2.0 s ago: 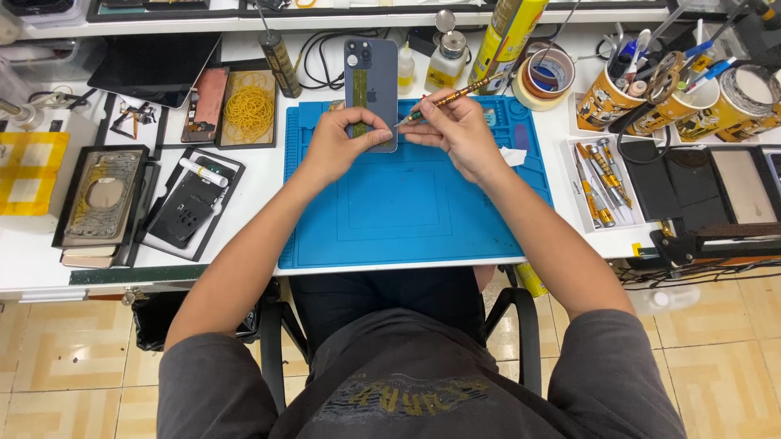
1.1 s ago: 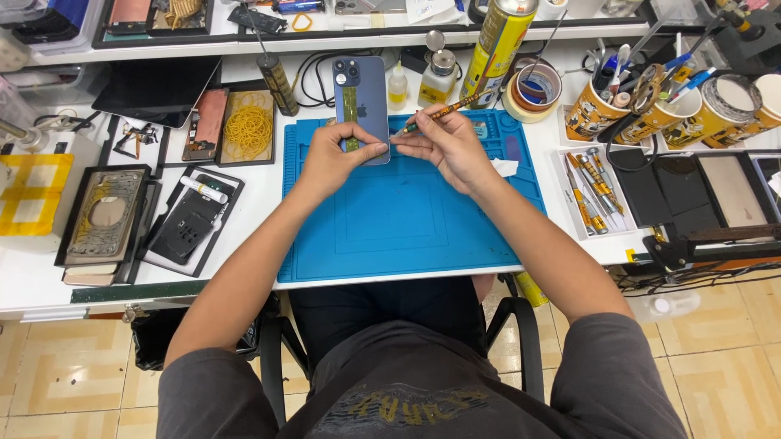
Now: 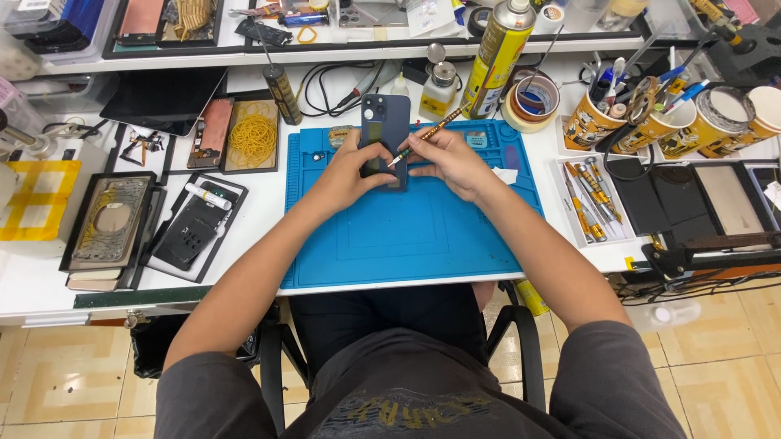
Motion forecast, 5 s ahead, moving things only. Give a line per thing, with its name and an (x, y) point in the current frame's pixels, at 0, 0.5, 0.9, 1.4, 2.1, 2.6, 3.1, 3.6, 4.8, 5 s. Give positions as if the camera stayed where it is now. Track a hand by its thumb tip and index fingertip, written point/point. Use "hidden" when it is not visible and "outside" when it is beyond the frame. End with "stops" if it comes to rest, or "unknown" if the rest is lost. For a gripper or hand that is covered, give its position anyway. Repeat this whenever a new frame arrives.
blue iPhone with yellow tape: (384, 140) (390, 144) (394, 151) (395, 151) (395, 144) (392, 124) (372, 111) (370, 111) (375, 117) (375, 120)
orange patterned precision knife: (432, 132) (437, 128) (433, 134) (437, 130) (436, 130) (441, 121) (439, 121) (437, 123) (402, 129) (401, 133)
left hand: (394, 176)/(391, 162) (394, 174)/(392, 170) (390, 174)/(391, 165) (400, 176)/(395, 171) (371, 137)/(366, 143) (391, 154)/(360, 147) (374, 143)/(338, 145) (371, 142)/(336, 145) (378, 148)/(358, 136) (381, 151)/(367, 136)
right hand: (409, 135)/(403, 147) (412, 133)/(408, 145) (413, 136)/(404, 148) (416, 131)/(407, 140) (413, 138)/(411, 137) (418, 125)/(412, 123) (414, 130)/(408, 130) (410, 133)/(407, 132) (394, 156)/(398, 143) (397, 152)/(400, 147)

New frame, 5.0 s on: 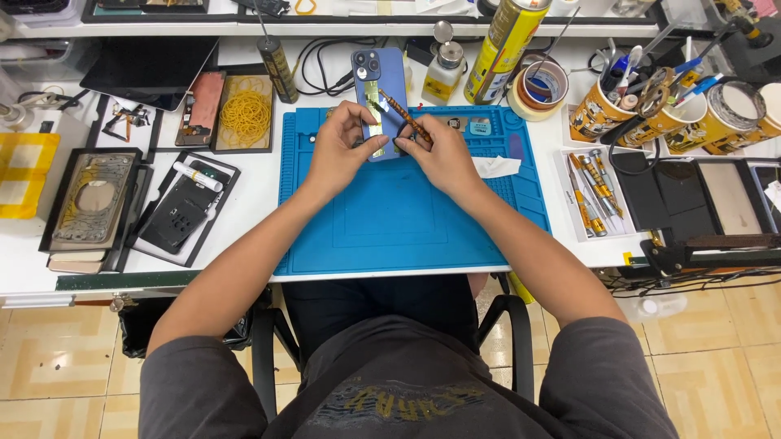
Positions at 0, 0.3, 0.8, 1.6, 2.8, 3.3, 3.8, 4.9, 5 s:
blue iPhone with yellow tape: (381, 104) (383, 109) (377, 99) (379, 104) (388, 113) (370, 89) (360, 85) stops
orange patterned precision knife: (408, 118) (406, 123) (416, 108) (404, 112) (420, 106) (466, 87) (464, 103) (456, 109) (454, 112)
left hand: (386, 137)/(372, 120) (388, 139)/(375, 123) (379, 129)/(365, 116) (382, 132)/(373, 121) (396, 144)/(392, 132) (380, 127)/(377, 124) stops
right hand: (402, 138)/(405, 133) (404, 140)/(403, 138) (407, 133)/(408, 124) (405, 135)/(405, 134) (399, 133)/(409, 121) (454, 91)/(444, 94) (431, 108)/(419, 107) (425, 117)/(418, 114) (422, 119)/(415, 116)

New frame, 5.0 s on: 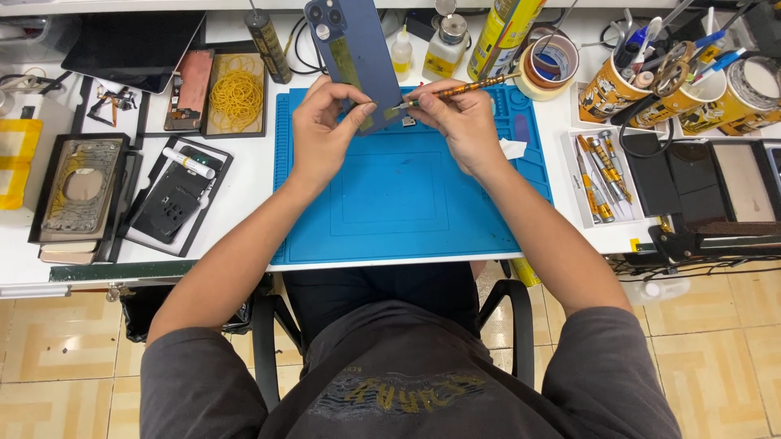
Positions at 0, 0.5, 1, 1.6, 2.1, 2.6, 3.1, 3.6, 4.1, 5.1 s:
blue iPhone with yellow tape: (355, 60) (361, 67) (362, 68) (368, 75) (367, 77) (388, 92) (388, 93) (393, 97) (395, 98) (359, 68)
orange patterned precision knife: (455, 91) (464, 86) (423, 101) (406, 105) (404, 106) (417, 104) (415, 106) (420, 101) (420, 97) (453, 85)
left hand: (371, 105)/(367, 101) (374, 108)/(371, 102) (377, 105)/(372, 101) (379, 109)/(377, 106) (382, 111)/(378, 108) (388, 123)/(387, 115) (388, 122)/(390, 116) (396, 134)/(393, 123) (395, 132)/(394, 126) (371, 102)/(367, 99)
right hand: (421, 100)/(413, 97) (431, 90)/(416, 96) (404, 113)/(407, 103) (402, 118)/(408, 110) (402, 117)/(405, 114) (400, 119)/(402, 117) (399, 117)/(401, 114) (395, 123)/(410, 109) (404, 112)/(407, 123) (412, 101)/(411, 95)

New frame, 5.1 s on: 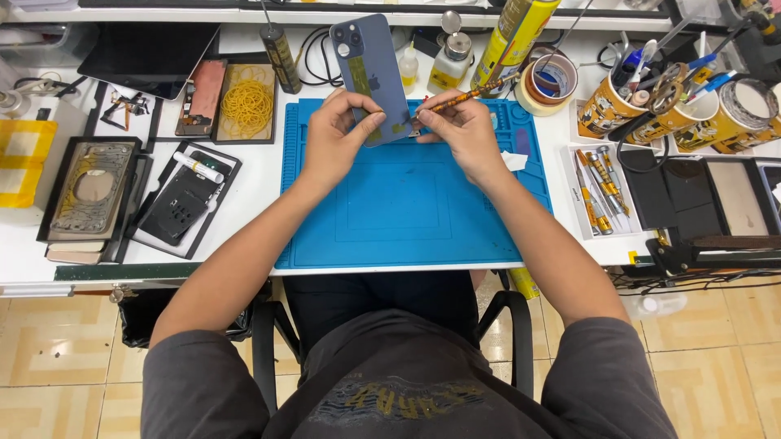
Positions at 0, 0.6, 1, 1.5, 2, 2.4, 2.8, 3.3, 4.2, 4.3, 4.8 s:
blue iPhone with yellow tape: (371, 80) (373, 82) (379, 85) (383, 92) (386, 94) (363, 79) (362, 78) (365, 78) (365, 79) (372, 81) (365, 79)
left hand: (382, 113)/(378, 109) (383, 115)/(380, 110) (385, 115)/(382, 112) (389, 123)/(388, 113) (394, 128)/(390, 120) (378, 109)/(373, 105) (377, 111)/(374, 107) (381, 110)/(376, 106) (382, 114)/(378, 111) (388, 117)/(383, 112) (384, 112)/(379, 107)
right hand: (421, 113)/(420, 107) (418, 115)/(418, 111) (411, 125)/(410, 120) (422, 108)/(419, 105) (426, 105)/(419, 104) (424, 106)/(422, 104) (419, 111)/(418, 109) (421, 112)/(419, 109) (419, 119)/(416, 114) (414, 116)/(412, 116) (426, 106)/(421, 108)

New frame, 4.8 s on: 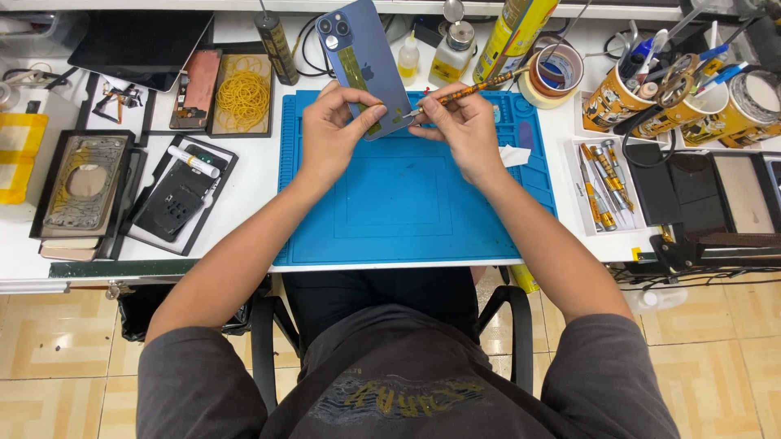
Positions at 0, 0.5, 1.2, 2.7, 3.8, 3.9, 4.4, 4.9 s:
blue iPhone with yellow tape: (364, 69) (367, 69) (373, 74) (380, 83) (373, 80) (373, 81) (378, 83) (379, 86)
orange patterned precision knife: (464, 93) (457, 101) (461, 94) (465, 92) (463, 86) (470, 82) (409, 107) (407, 109)
left hand: (383, 105)/(378, 99) (382, 106)/(377, 100) (387, 113)/(382, 107) (385, 111)/(382, 109) (383, 109)/(382, 106) (384, 108)/(382, 107) (390, 116)/(386, 112) (390, 116)/(389, 114)
right hand: (427, 99)/(422, 100) (417, 110)/(415, 107) (423, 107)/(420, 104) (431, 98)/(421, 103) (444, 89)/(437, 108) (450, 94)/(448, 109) (401, 127)/(410, 116) (403, 126)/(409, 123)

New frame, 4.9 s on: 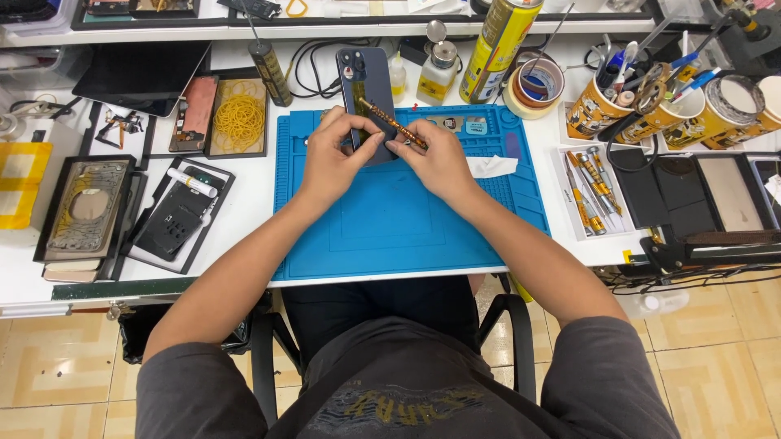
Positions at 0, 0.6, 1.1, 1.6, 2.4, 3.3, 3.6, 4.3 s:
blue iPhone with yellow tape: (367, 105) (366, 104) (369, 107) (370, 115) (383, 141) stops
orange patterned precision knife: (395, 126) (396, 122) (396, 124) (397, 122) (415, 106) (398, 120) (397, 118) (400, 132)
left hand: (379, 133)/(377, 131) (378, 130)/(376, 129) (381, 132)/(376, 131) (374, 133)/(373, 132) (377, 163)/(375, 159) (386, 143)/(389, 141) (386, 143)/(390, 143) (392, 155)/(398, 160)
right hand: (392, 142)/(398, 138) (390, 141)/(396, 128) (395, 140)/(397, 138) (396, 137)/(398, 137) (403, 123)/(405, 123) (391, 135)/(392, 138) (391, 136)/(393, 136) (392, 151)/(393, 147)

